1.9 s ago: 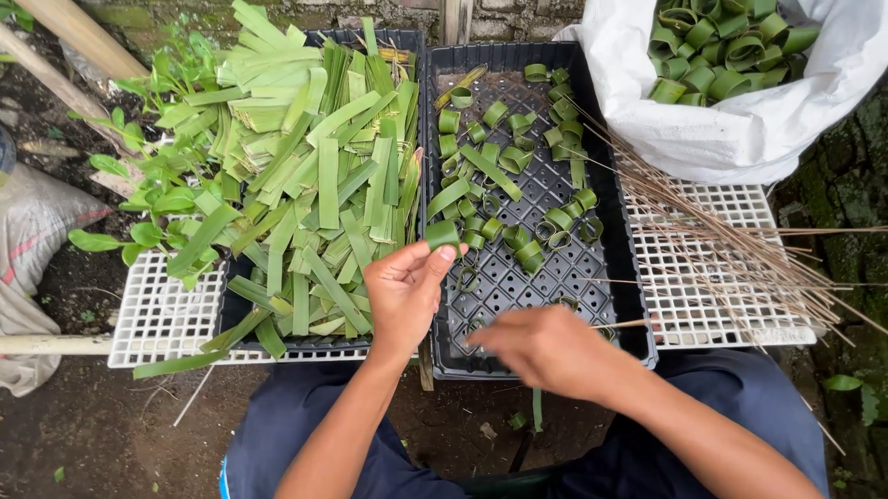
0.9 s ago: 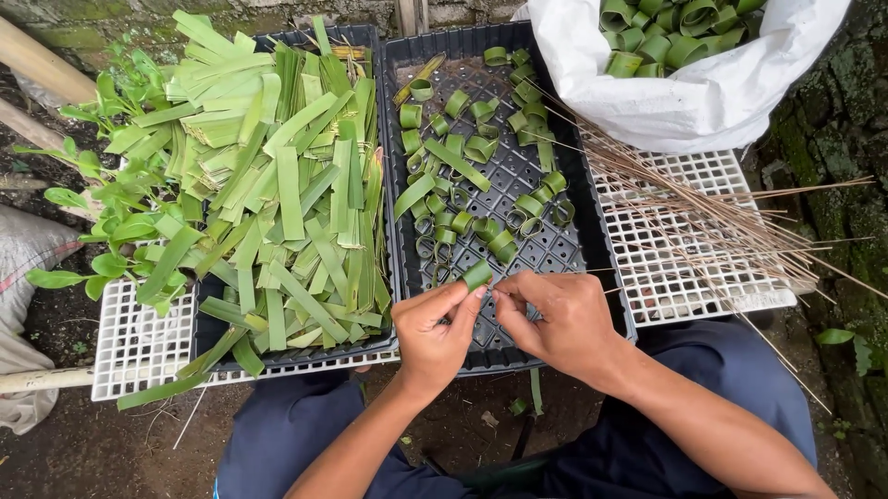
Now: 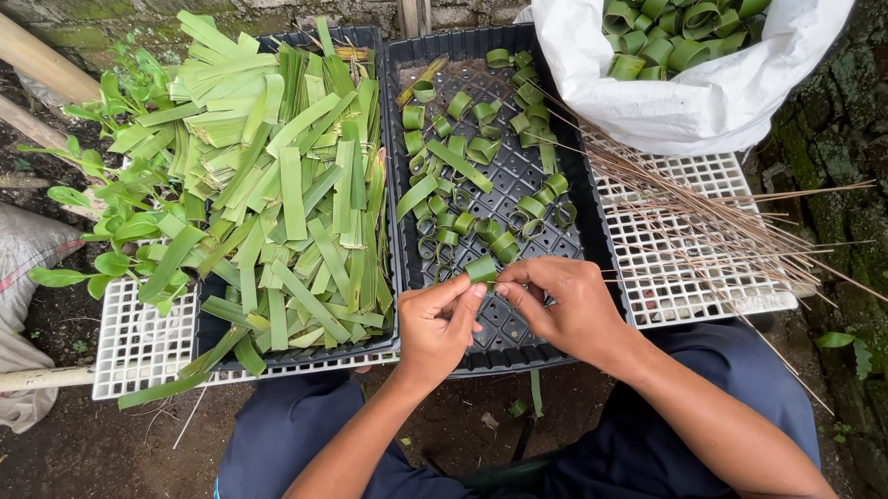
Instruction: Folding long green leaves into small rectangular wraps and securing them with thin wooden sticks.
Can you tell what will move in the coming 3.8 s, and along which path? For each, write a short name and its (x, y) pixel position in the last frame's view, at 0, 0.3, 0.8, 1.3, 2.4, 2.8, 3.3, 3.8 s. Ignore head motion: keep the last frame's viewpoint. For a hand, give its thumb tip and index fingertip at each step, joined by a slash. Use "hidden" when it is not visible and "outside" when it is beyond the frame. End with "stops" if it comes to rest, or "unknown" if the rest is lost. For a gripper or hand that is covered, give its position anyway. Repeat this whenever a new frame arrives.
thin wooden stick: (610, 281) (607, 280) (608, 277) (606, 281) (613, 257) stops
left hand: (476, 292)/(481, 271) (479, 293)/(485, 269) (481, 293)/(487, 282) (479, 292)/(486, 284) (471, 287)/(482, 284) (475, 289)/(485, 291) (475, 288)/(484, 287) (473, 289)/(488, 282)

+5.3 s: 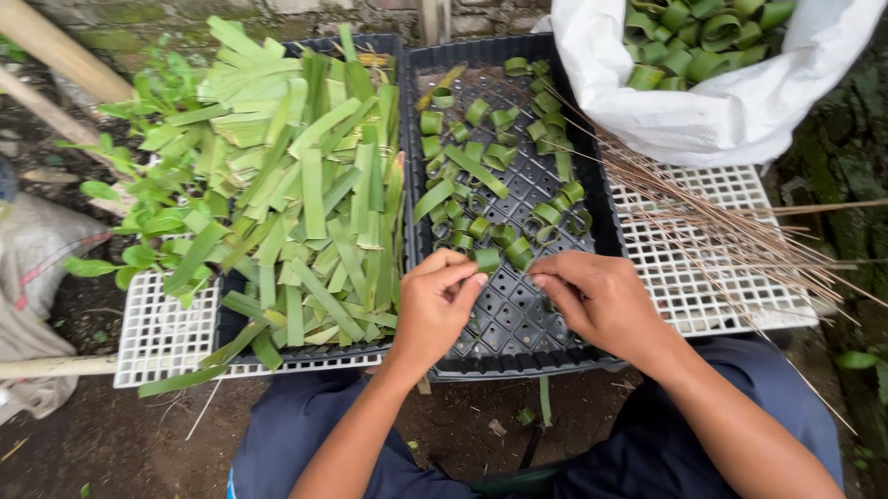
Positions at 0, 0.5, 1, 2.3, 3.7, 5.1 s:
green leaf strip: (486, 259) (516, 251) stops
green leaf strip: hidden hidden hidden hidden (289, 180) (468, 254)
thin wooden stick: (641, 263) (613, 269) (572, 249) (588, 245) stops
pale green leaf strip: (314, 193) (314, 193) (250, 160) (261, 188) stops
left hand: (482, 276)/(486, 268) (319, 202)/(308, 193) (258, 187)/(249, 169) (372, 278)/(364, 254) (304, 181)/(293, 194) (493, 286)/(492, 274)
right hand: (536, 272)/(524, 275) (533, 287)/(517, 283) (459, 318)/(458, 322) (483, 332)/(478, 326) (481, 336)/(481, 331) (499, 298)/(492, 303)

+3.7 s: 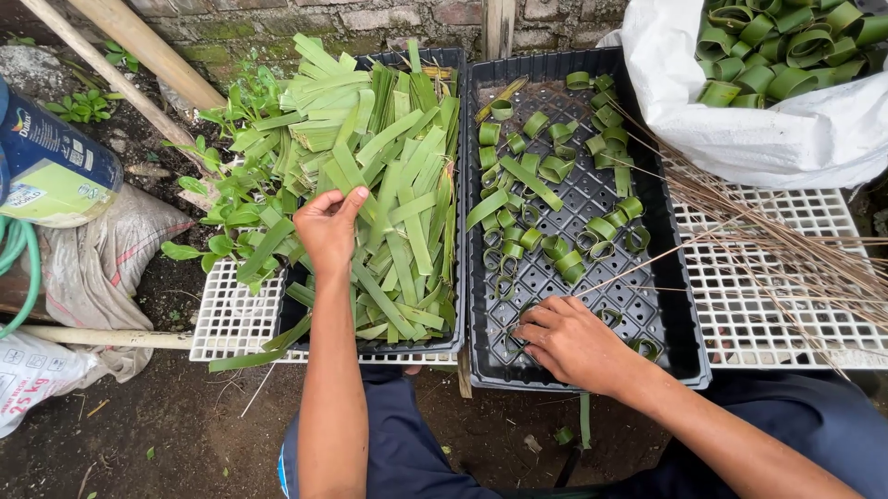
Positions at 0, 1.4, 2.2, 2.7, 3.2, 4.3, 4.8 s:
green leaf strip: (355, 186) (521, 265) (474, 244) (498, 252) (518, 291) (553, 307) (552, 296)
left hand: (368, 187)/(358, 199) (546, 298)/(544, 287) (503, 262)/(500, 264) (532, 277)/(530, 271) (505, 269)/(509, 265) (533, 290)/(554, 290) (532, 298)/(554, 302)
right hand: (528, 348)/(528, 343) (550, 311)/(543, 316) (538, 308)/(535, 310) (551, 303)/(547, 283) (538, 331)/(528, 333) (547, 316)/(555, 325) (558, 295)/(554, 309)

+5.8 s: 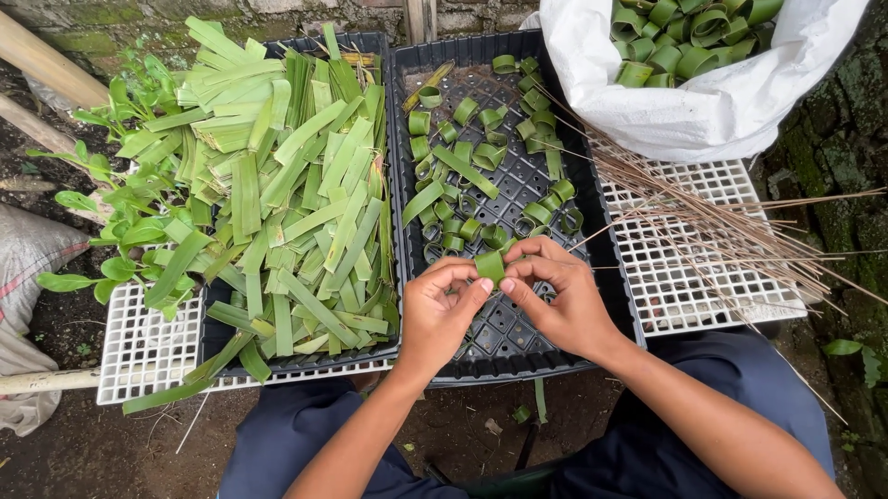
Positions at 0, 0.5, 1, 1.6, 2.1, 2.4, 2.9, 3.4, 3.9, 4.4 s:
green leaf strip: (490, 268) (438, 247) (424, 247) (481, 269) (503, 278) (513, 280) (509, 278) (508, 273) (507, 268) (488, 264)
thin wooden stick: (597, 233) (585, 241) (565, 257) (634, 293) (649, 298) (656, 296) (655, 294) (652, 291) (652, 292) (641, 290)
left hand: (486, 279)/(489, 274) (445, 257)/(450, 244) (428, 259)/(435, 249) (488, 284)/(492, 268) (507, 290)/(513, 278) (515, 293)/(519, 284) (510, 298)/(511, 286) (507, 295)/(492, 285) (515, 290)/(512, 277) (497, 285)/(495, 267)
right hand: (503, 281)/(502, 284) (454, 279)/(458, 255) (440, 320)/(455, 320) (510, 281)/(510, 282) (518, 286)/(512, 286) (524, 280)/(521, 284) (520, 279)/(515, 281) (519, 286)/(514, 288) (517, 283)/(509, 281) (523, 280)/(520, 283)

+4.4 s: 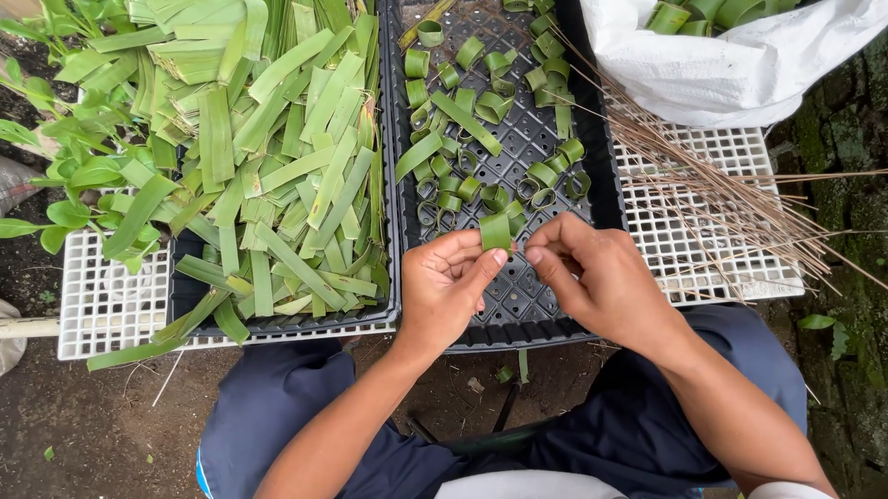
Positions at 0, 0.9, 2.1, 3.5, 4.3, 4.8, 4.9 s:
green leaf strip: (495, 231) (495, 242) (497, 237) (504, 257) stops
thin wooden stick: (666, 269) (639, 265) (666, 249) (658, 250) (661, 245) stops
left hand: (504, 254)/(503, 235) (498, 253)/(506, 239) (503, 261)/(502, 227) (497, 271)/(504, 278) stops
right hand: (534, 251)/(530, 254) (521, 255)/(519, 267) (522, 247)/(515, 247) (515, 263)/(514, 270) (525, 259)/(525, 271) stops

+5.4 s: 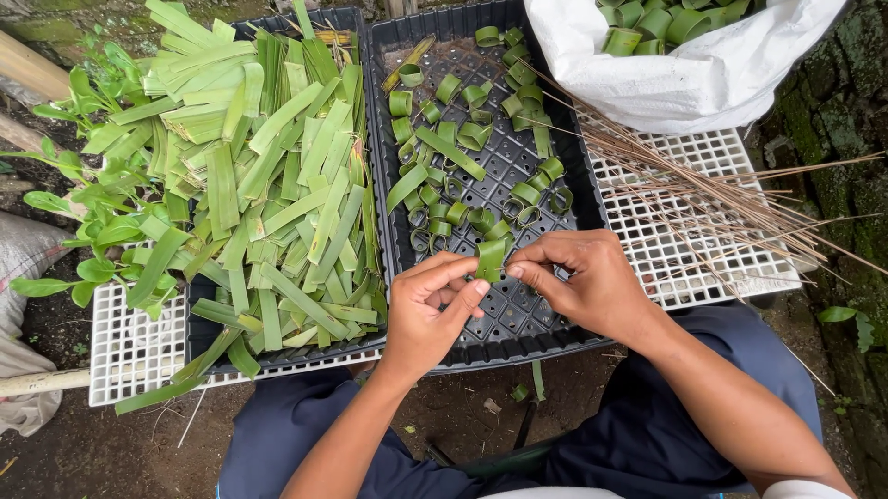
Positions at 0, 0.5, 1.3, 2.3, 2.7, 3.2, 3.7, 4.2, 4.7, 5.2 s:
green leaf strip: (491, 261) (492, 261) (486, 250) hidden hidden (466, 267) hidden hidden hidden hidden
green leaf strip: (294, 209) (294, 209) (294, 209) (294, 209) (294, 209) (341, 214) (391, 220) (444, 225) (443, 272) (452, 286)
thin wooden stick: (631, 241) (630, 249) (623, 260) (642, 259) (622, 262) (582, 242) (552, 198) (564, 197) (546, 203) (544, 206)
left hand: (484, 282)/(492, 261) (485, 284)/(492, 265) (482, 266)/(490, 271) (487, 265)/(500, 262) (488, 274)/(490, 287) (293, 198)/(296, 184) (298, 211)/(297, 207) (455, 262)/(453, 260) (431, 246)/(431, 241) (443, 258)/(438, 239)
right hand: (509, 262)/(508, 270) (509, 264)/(511, 273) (496, 262)/(503, 271) (516, 263)/(509, 263) (505, 275)/(501, 275) (495, 282)/(484, 287) (459, 295)/(447, 285) (455, 288)/(453, 266) (486, 285)/(471, 264) (475, 320)/(467, 319)

